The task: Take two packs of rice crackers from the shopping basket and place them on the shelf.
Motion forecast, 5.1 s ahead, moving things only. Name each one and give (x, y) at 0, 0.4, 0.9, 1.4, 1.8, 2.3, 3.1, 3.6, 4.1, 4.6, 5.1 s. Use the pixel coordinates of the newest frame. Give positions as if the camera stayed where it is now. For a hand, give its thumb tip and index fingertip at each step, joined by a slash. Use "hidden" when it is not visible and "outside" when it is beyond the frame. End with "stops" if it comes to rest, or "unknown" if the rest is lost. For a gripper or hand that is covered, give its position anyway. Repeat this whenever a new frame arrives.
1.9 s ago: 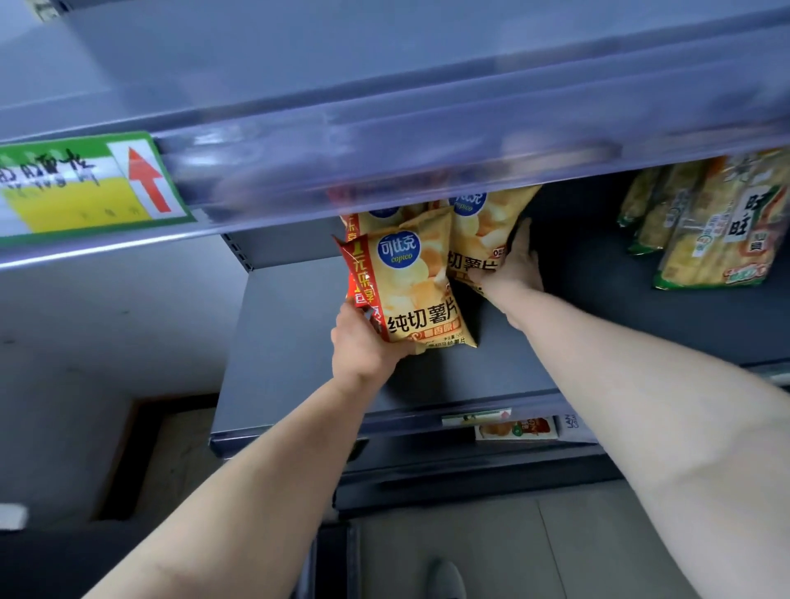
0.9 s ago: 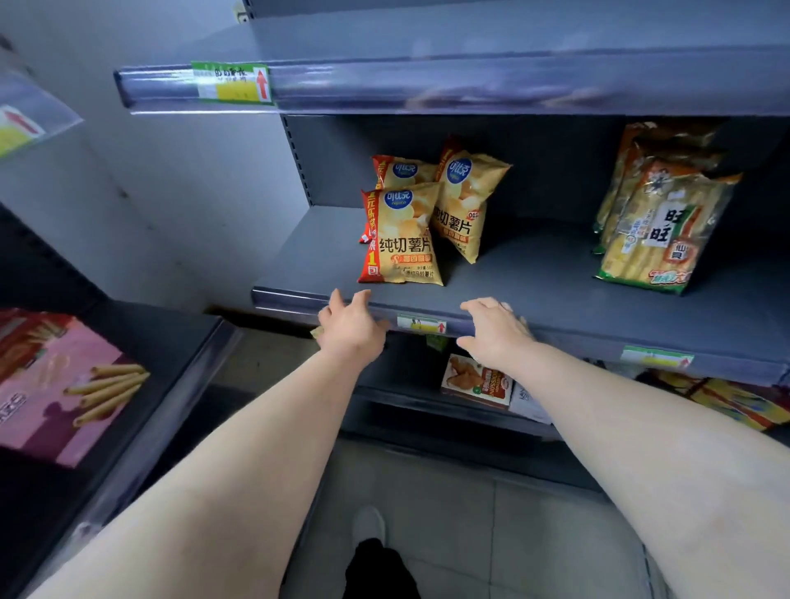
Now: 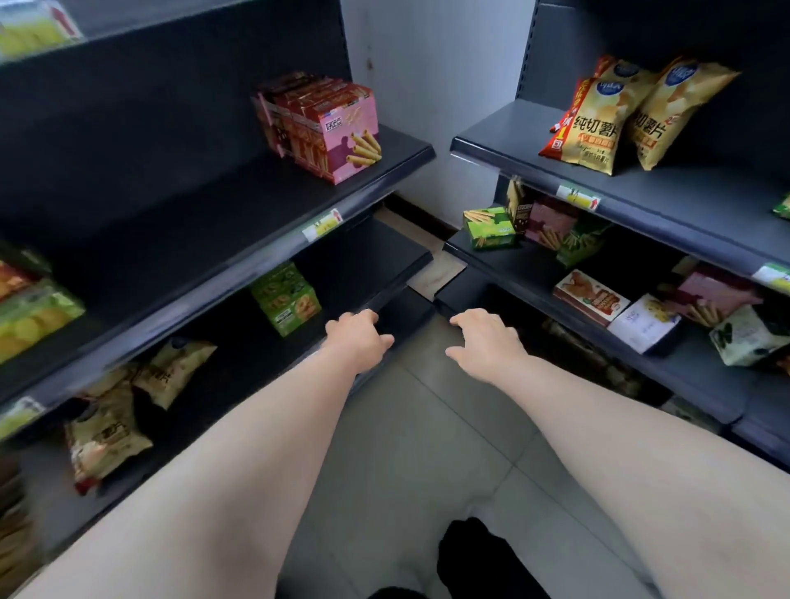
left hand: (387, 332)/(373, 313) (275, 521)/(257, 487) outside outside outside outside outside outside outside outside outside
right hand: (446, 344)/(452, 315) (363, 504)/(361, 452) outside outside outside outside outside outside outside outside outside

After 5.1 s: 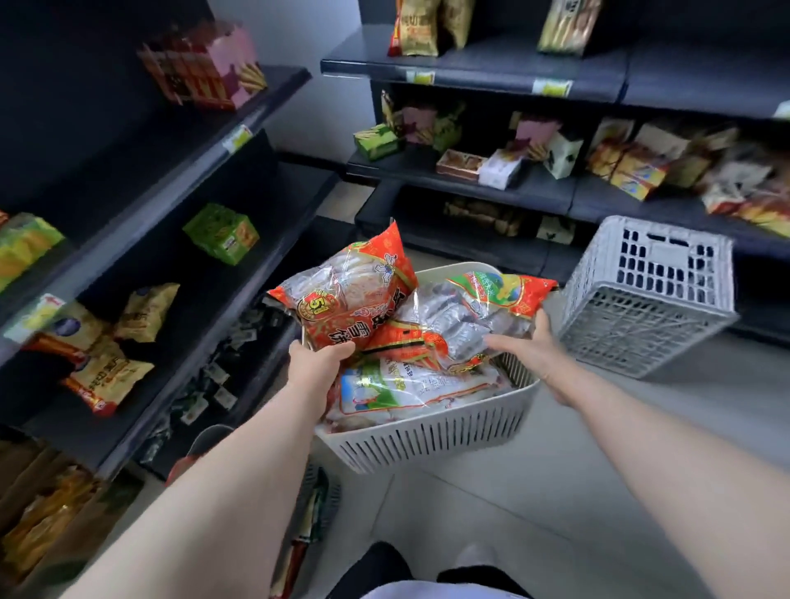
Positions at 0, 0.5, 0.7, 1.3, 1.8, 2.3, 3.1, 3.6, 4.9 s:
white slotted plastic basket: (422, 380) (553, 298) (602, 253) (710, 213) (728, 226) (713, 220) stops
red rice cracker pack: (349, 293) (524, 188) (594, 143) (709, 117) (689, 162) (701, 152) (715, 126) (694, 100) (667, 82)
red rice cracker pack: (459, 321) (606, 249) (663, 220) (761, 199) (763, 222) (778, 211) stops
large orange rice cracker pack: (401, 392) (542, 282) (591, 237) (698, 199) (700, 232) stops
left hand: (352, 339)/(300, 340) (515, 227)/(478, 227) (577, 177)/(538, 184) (676, 154)/(638, 147) (674, 199)/(651, 202) (685, 157)/(636, 129) (691, 122)/(669, 121) (651, 93)/(639, 101) (612, 79)/(608, 81)
right hand: (478, 330)/(530, 299) (634, 251)/(689, 249) (687, 223)/(732, 229) outside outside (784, 162)/(778, 153) (746, 157)/(754, 161) (720, 108)/(725, 144) (664, 111)/(670, 151)

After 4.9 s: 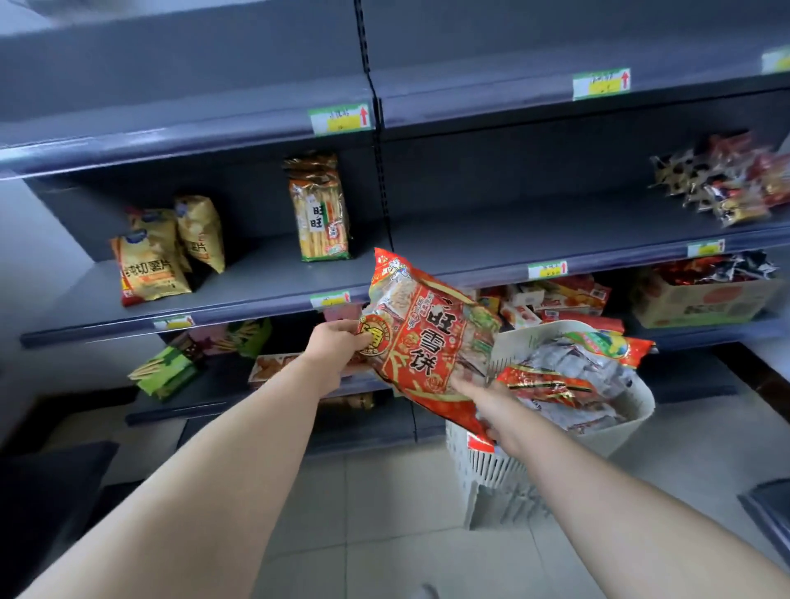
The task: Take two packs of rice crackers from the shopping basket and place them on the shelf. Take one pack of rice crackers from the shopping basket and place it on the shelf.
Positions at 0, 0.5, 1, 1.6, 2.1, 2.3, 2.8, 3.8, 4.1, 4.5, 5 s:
red rice cracker pack: (426, 340) (210, 232) outside outside outside outside stops
left hand: (370, 337)/(368, 332) (108, 275)/(115, 259) outside outside outside outside (92, 91)/(111, 72) (502, 332)/(506, 316) (549, 343)/(551, 333) (569, 383)/(566, 367) (566, 343)/(564, 345)
right hand: (439, 370)/(466, 383) (267, 291)/(298, 254) (60, 116)/(86, 69) (17, 95)/(31, 77) outside/(21, 82) (2, 110)/(23, 88) (119, 101)/(149, 76) (565, 375)/(599, 380) (616, 377)/(638, 379) (631, 374)/(637, 370) (620, 386)/(609, 365)

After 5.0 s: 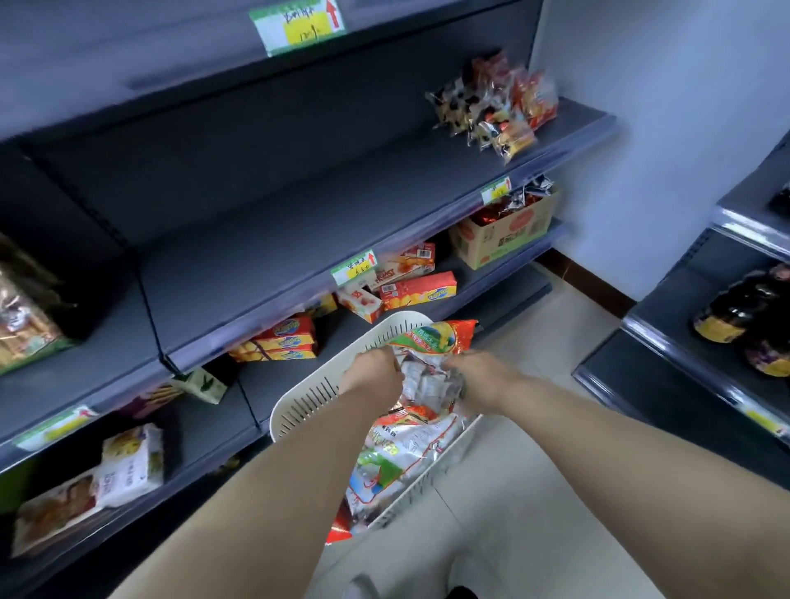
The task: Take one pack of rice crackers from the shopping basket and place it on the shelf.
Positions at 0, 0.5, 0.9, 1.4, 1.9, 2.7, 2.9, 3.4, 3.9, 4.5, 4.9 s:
red rice cracker pack: (426, 371) (399, 362) (365, 335) (318, 362) (258, 346) (74, 423) outside outside hidden outside outside
left hand: (392, 370)/(392, 370) (327, 398)/(325, 385) (275, 341)/(209, 353) (293, 366)/(212, 322) (180, 354)/(189, 357) outside outside unknown
right hand: (457, 402)/(442, 375) (416, 360)/(412, 360) (384, 238)/(382, 258) (251, 270)/(275, 292) (330, 326)/(355, 328) (47, 519)/(85, 458) outside unknown

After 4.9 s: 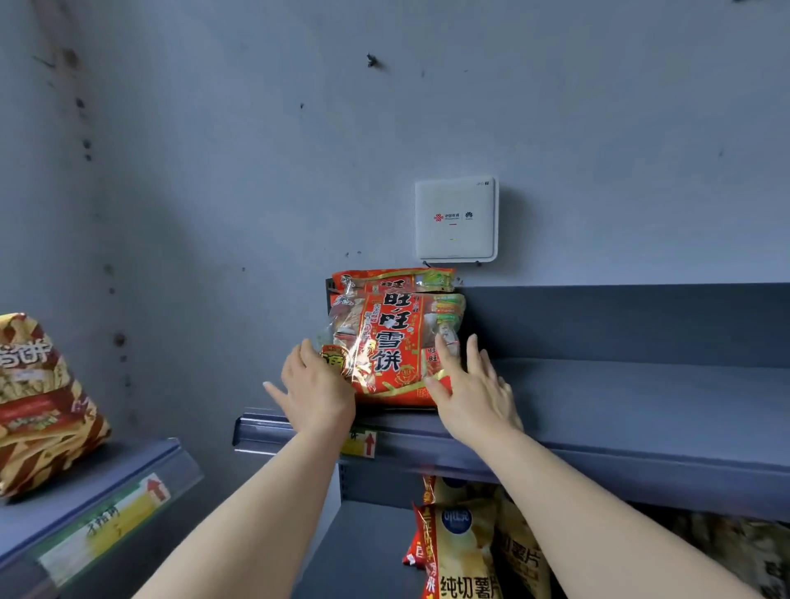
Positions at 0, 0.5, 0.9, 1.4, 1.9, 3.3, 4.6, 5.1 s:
left hand: (323, 374)/(302, 338) (510, 399)/(516, 361) outside unknown
right hand: (427, 370)/(440, 330) (622, 444)/(623, 401) outside unknown

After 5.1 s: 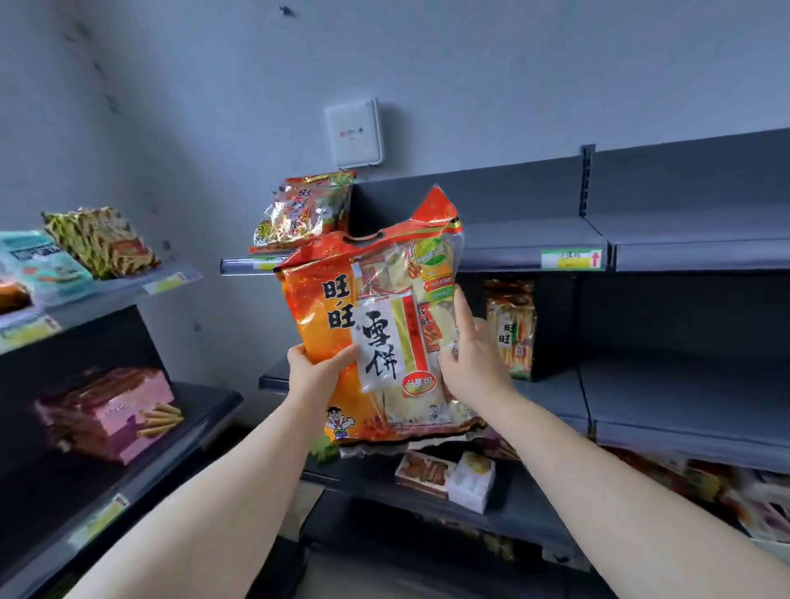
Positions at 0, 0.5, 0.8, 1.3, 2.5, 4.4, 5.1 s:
large orange rice cracker pack: (380, 331) (372, 187) (385, 139) (388, 175) (402, 192) hidden hidden
left hand: (360, 344)/(322, 347) (357, 223)/(320, 197) (374, 177)/(335, 155) (376, 204)/(349, 179) (606, 353)/(633, 318) outside outside
right hand: (441, 342)/(455, 278) (390, 236)/(450, 143) (414, 178)/(449, 103) (410, 204)/(436, 155) (717, 384)/(752, 349) outside outside

